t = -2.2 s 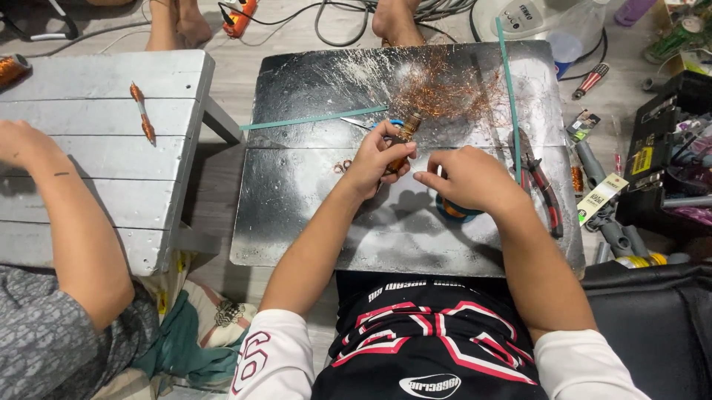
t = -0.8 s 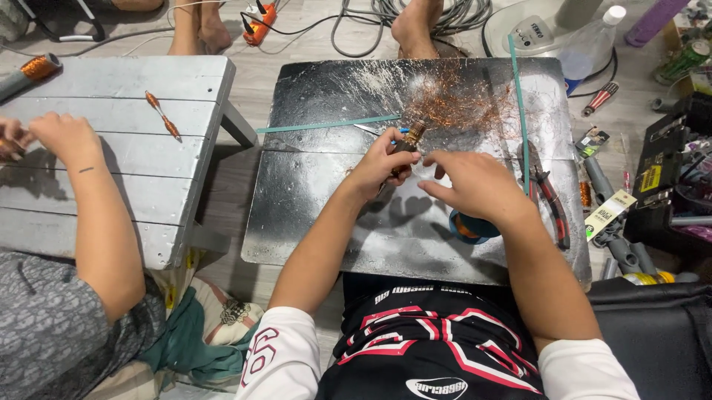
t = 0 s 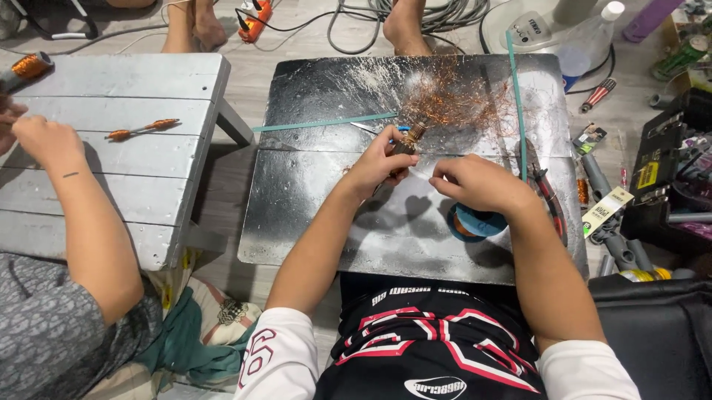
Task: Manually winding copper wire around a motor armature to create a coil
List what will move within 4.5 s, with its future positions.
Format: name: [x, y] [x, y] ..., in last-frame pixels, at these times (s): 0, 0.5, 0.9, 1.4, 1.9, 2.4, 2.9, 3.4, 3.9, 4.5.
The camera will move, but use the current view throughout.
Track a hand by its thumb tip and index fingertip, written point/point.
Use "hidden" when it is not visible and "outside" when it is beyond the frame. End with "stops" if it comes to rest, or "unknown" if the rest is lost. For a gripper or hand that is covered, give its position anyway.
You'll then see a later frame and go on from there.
copper-wound motor armature: [403, 150] [401, 150] [400, 149] [402, 153] [401, 159] [407, 162] [405, 172] [407, 174] [399, 158] [400, 149]
left hand: [415, 159]/[402, 142] [413, 157]/[400, 139] [411, 155]/[398, 139] [413, 156]/[404, 146] [414, 150]/[409, 143] [408, 143]/[419, 146] [410, 149]/[421, 144] [413, 153]/[421, 151] [416, 162]/[413, 134] [396, 143]/[407, 127]
right hand: [438, 181]/[443, 188] [436, 187]/[424, 177] [423, 183]/[420, 173] [430, 189]/[414, 177] [426, 182]/[433, 176] [423, 183]/[429, 139] [419, 189]/[415, 143] [422, 186]/[420, 151] [423, 180]/[421, 139] [429, 178]/[425, 177]

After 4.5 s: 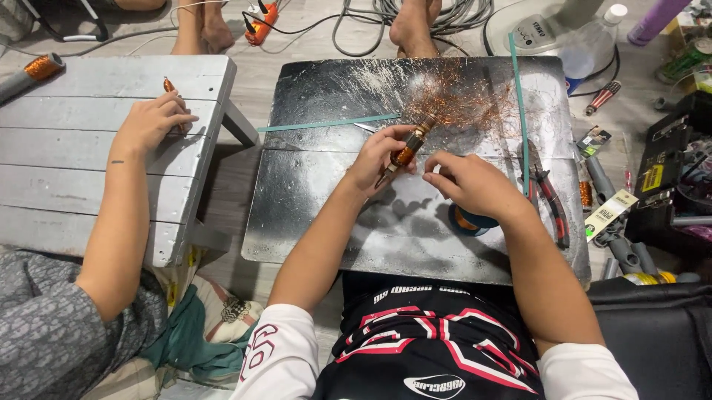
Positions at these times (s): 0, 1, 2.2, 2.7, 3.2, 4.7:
copper-wound motor armature: [407, 150] [415, 150] [415, 157] [416, 156] [423, 160] [425, 163]
left hand: [403, 144]/[414, 128] [405, 140]/[418, 130] [411, 137]/[421, 129] [420, 147]/[424, 133] [418, 141]/[432, 139] [423, 164]/[423, 151]
right hand: [436, 179]/[432, 178] [430, 179]/[428, 152] [429, 176]/[436, 166] [427, 176]/[437, 170] [425, 176]/[443, 176] [429, 177]/[445, 182]

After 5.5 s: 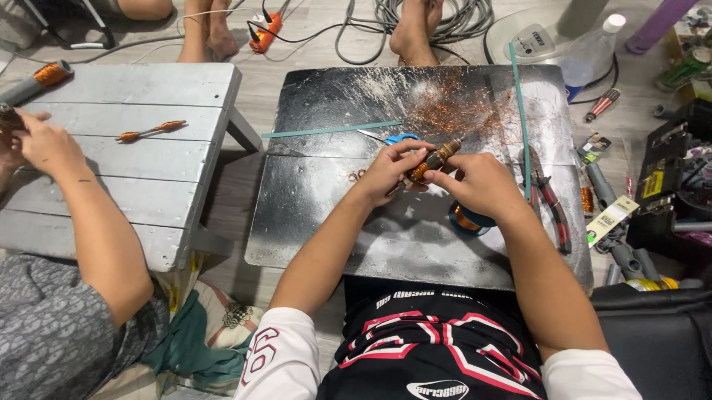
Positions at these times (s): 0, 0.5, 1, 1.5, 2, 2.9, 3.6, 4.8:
blue spool of copper wire: [471, 217] [471, 217] [461, 214] [457, 210] stops
left hand: [423, 149]/[431, 144] [427, 155]/[432, 145] [419, 145]/[434, 142] [420, 147]/[430, 145] [418, 141]/[429, 136] [413, 144]/[429, 126] [407, 138]/[426, 130] [415, 152]/[430, 157]
right hand: [429, 173]/[444, 181] [434, 180]/[443, 179] [431, 187]/[438, 173] [426, 187]/[439, 165] [432, 183]/[435, 147] [444, 179]/[430, 168] [437, 180]/[435, 166] [436, 180]/[437, 147]

